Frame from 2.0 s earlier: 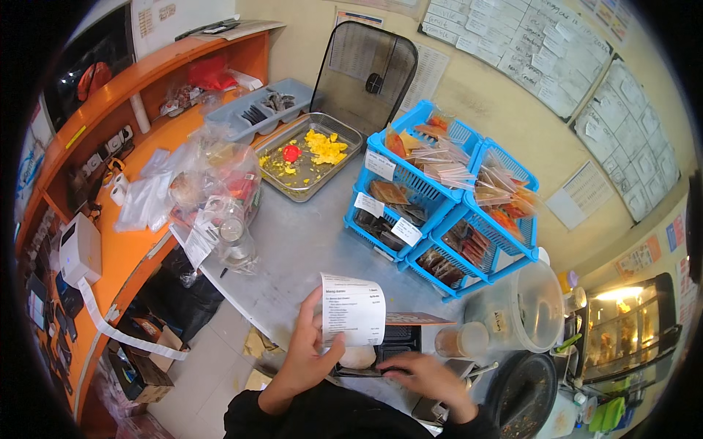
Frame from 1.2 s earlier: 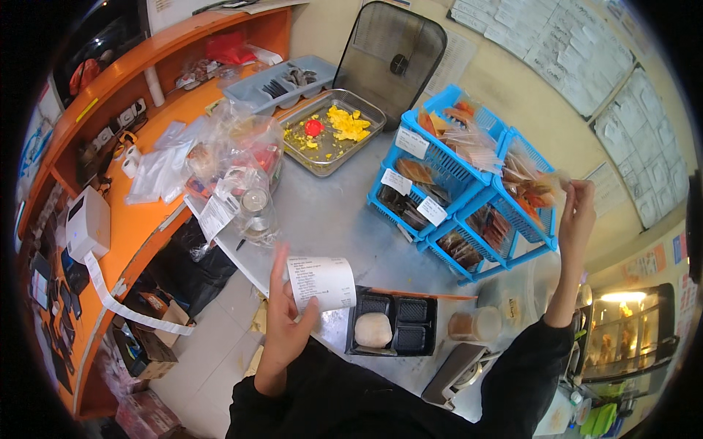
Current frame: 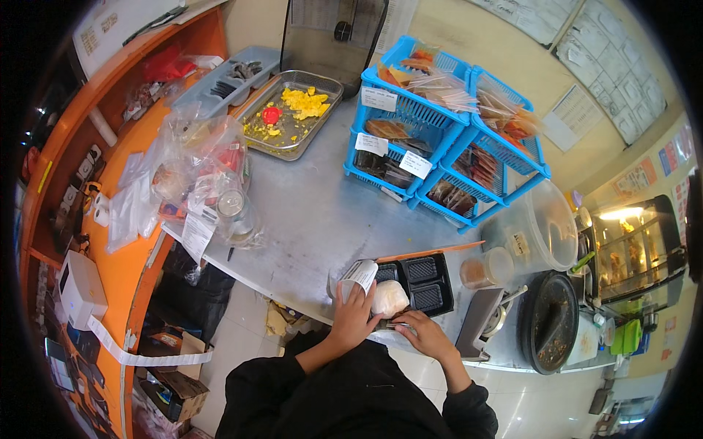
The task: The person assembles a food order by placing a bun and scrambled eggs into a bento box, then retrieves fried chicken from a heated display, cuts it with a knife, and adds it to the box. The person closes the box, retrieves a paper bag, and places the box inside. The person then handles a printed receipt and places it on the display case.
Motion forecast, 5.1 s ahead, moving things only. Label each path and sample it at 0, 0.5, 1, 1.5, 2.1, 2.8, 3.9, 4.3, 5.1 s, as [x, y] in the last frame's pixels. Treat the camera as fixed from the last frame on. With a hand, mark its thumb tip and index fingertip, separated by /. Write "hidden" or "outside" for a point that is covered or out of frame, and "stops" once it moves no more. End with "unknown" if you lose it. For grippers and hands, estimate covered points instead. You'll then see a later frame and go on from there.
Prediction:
printed paper receipt: [358, 277] [333, 282] [309, 259] [163, 209] [152, 210] [182, 216] [312, 299] [327, 298] [346, 301]
clear packet of green sauce: [392, 325] [395, 320] hidden hidden hidden hidden [377, 322] [377, 322] hidden
green and orange sauce sachet: hidden hidden hidden hidden [197, 125] [207, 66] [401, 319] [388, 312] [391, 301]
left hand: [383, 315]/[372, 280] [357, 305]/[346, 276] [291, 276]/[296, 244] [123, 209]/[110, 191] [113, 211]/[101, 205] [129, 215]/[116, 175] [317, 319]/[300, 271] [326, 310]/[323, 268] [344, 309]/[343, 266]
right hand: [399, 328]/[396, 321] [400, 319]/[402, 314] [404, 310]/[397, 296] [178, 103]/[174, 101] [200, 125]/[201, 124] [202, 57]/[205, 52] [397, 334]/[393, 324] [383, 318]/[385, 311] [359, 309]/[366, 309]

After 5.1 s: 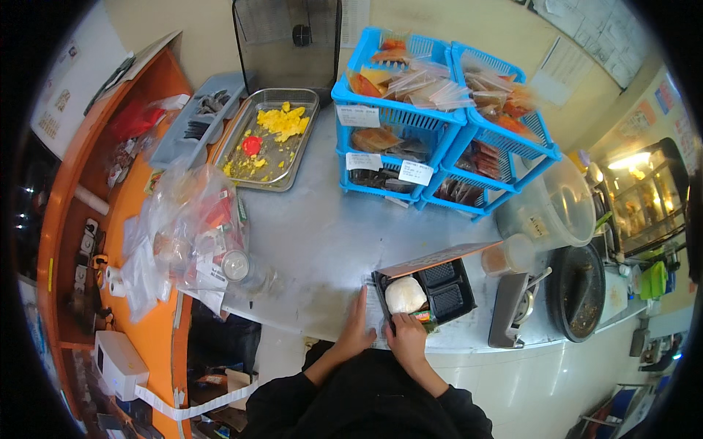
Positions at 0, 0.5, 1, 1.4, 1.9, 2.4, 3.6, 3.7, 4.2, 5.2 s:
printed paper receipt: [375, 313] [359, 317] stops
red scoop: [252, 145] [252, 145] [252, 145] [252, 145] [270, 158] [309, 131] [256, 179] [256, 179] [265, 161] [271, 157]
left hand: [374, 327]/[364, 287] [347, 342]/[336, 314] [181, 298]/[178, 297] [141, 215]/[137, 211] [228, 190]/[221, 159] [234, 191]/[227, 165] [233, 190]/[221, 161] [233, 190]/[221, 161] [234, 187]/[221, 157] [229, 185]/[220, 159]
right hand: [389, 324]/[395, 322] [392, 334]/[399, 325] [338, 297]/[340, 293] [276, 144]/[273, 137] [282, 156]/[285, 152] [309, 145]/[309, 141] [251, 184]/[253, 182] [250, 182]/[252, 181] [258, 167]/[259, 163] [259, 150]/[258, 158]

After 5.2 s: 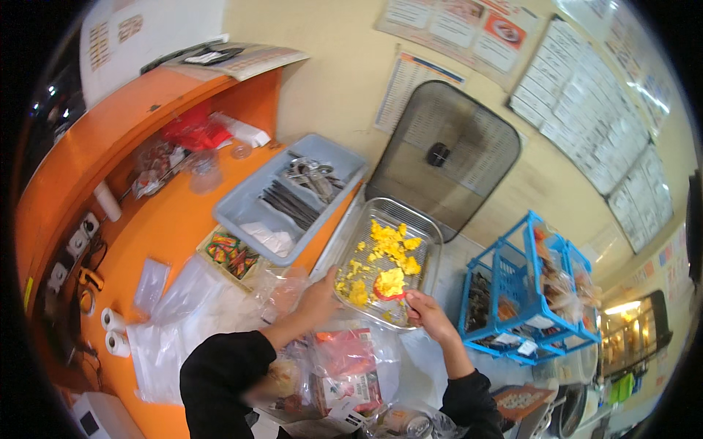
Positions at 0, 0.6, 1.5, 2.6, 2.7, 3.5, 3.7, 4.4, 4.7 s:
red scoop: [389, 286] [554, 425] [480, 393] [389, 282] stops
dark mesh food cover: [444, 157] [444, 157] [444, 157] [444, 157] [444, 157] [439, 157] [441, 157] [435, 209] [389, 265]
left hand: [340, 306]/[333, 269] [422, 416]/[441, 390] outside [400, 436]/[403, 426] [400, 435]/[403, 426] [400, 408]/[401, 397] [398, 409]/[399, 398] [403, 425]/[406, 414] [405, 428]/[407, 418]
right hand: [410, 295]/[402, 300] outside [492, 415]/[495, 408] [443, 315]/[457, 291] [459, 280]/[480, 254] [507, 145]/[512, 121] [516, 141]/[511, 121] [428, 268]/[409, 248] [380, 322]/[360, 309]

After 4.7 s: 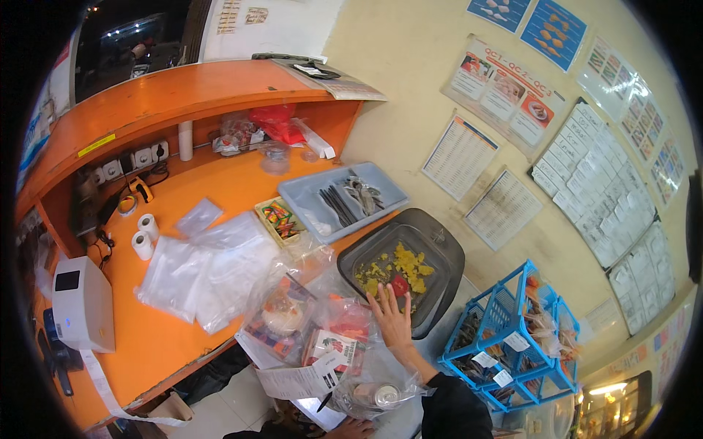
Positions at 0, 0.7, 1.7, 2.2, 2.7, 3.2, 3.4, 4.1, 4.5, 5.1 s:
dark mesh food cover: [403, 271] [414, 282] [414, 282] hidden hidden hidden hidden hidden hidden hidden
left hand: [363, 438]/[369, 430] [349, 430]/[355, 426] outside outside outside outside outside unknown
right hand: [382, 313]/[370, 294] [465, 425]/[475, 401] unknown

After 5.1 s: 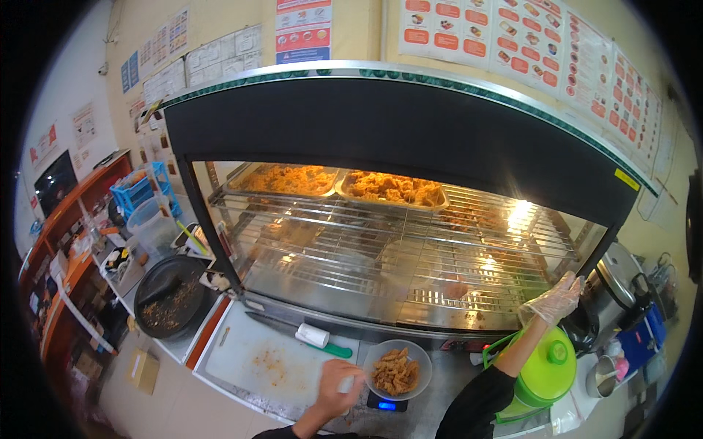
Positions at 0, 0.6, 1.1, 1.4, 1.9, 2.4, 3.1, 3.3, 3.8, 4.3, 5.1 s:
sliding glass door: [494, 263] [377, 250] stops
fried chicken fillet: hidden hidden hidden hidden [477, 339] [283, 374] stops
green-handled knife: [300, 335] [300, 335] [300, 335] [300, 335] [300, 335] [300, 335] [290, 359] [294, 369] [287, 368] [286, 365] [283, 371]
left hand: [361, 379]/[359, 376] [286, 334]/[284, 332] [259, 347]/[256, 345] [253, 355]/[250, 353] [234, 361]/[231, 358] [207, 384]/[202, 381] [276, 395]/[268, 377] [269, 391]/[261, 373] [296, 341]/[296, 327] [293, 340]/[289, 325] [289, 340]/[284, 326]
right hand: [568, 277]/[579, 277] [543, 263]/[542, 261] [521, 225]/[534, 221] [523, 219]/[537, 210] [471, 359]/[494, 328] [294, 382]/[298, 359] [318, 396]/[325, 385] [312, 407]/[320, 397] [310, 402]/[319, 397] [304, 391]/[312, 388] [300, 393]/[308, 390]

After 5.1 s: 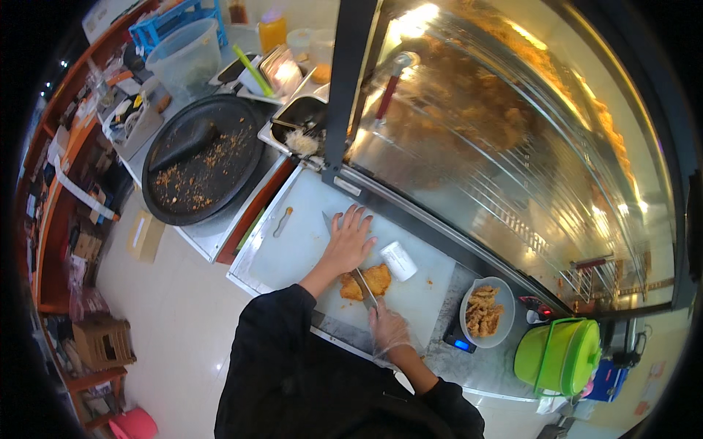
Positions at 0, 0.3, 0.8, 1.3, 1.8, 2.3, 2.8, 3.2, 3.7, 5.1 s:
fried chicken fillet: [366, 282] [366, 282] [366, 282] [366, 282] [366, 282] [366, 282] [366, 282] [366, 282] [354, 274] [112, 107]
green-handled knife: [360, 282] [358, 283] [346, 281] [378, 274] [379, 278] [381, 281] [385, 266] [398, 261] [406, 263] hidden
left hand: [373, 238]/[369, 217] [369, 236]/[366, 213] [347, 236]/[345, 219] [386, 232]/[383, 227] [383, 230]/[381, 226] [388, 242]/[386, 234] [351, 240]/[344, 223] [263, 396]/[252, 393] [243, 399]/[234, 400] [168, 313]/[165, 316]
right hand: [370, 310]/[377, 306] [370, 317]/[377, 311] [360, 310]/[366, 304] [388, 304]/[394, 302] [386, 300]/[392, 291] [391, 312]/[398, 306] [399, 289]/[406, 281] [395, 276]/[407, 261] [342, 273]/[365, 252] [117, 116]/[120, 107]

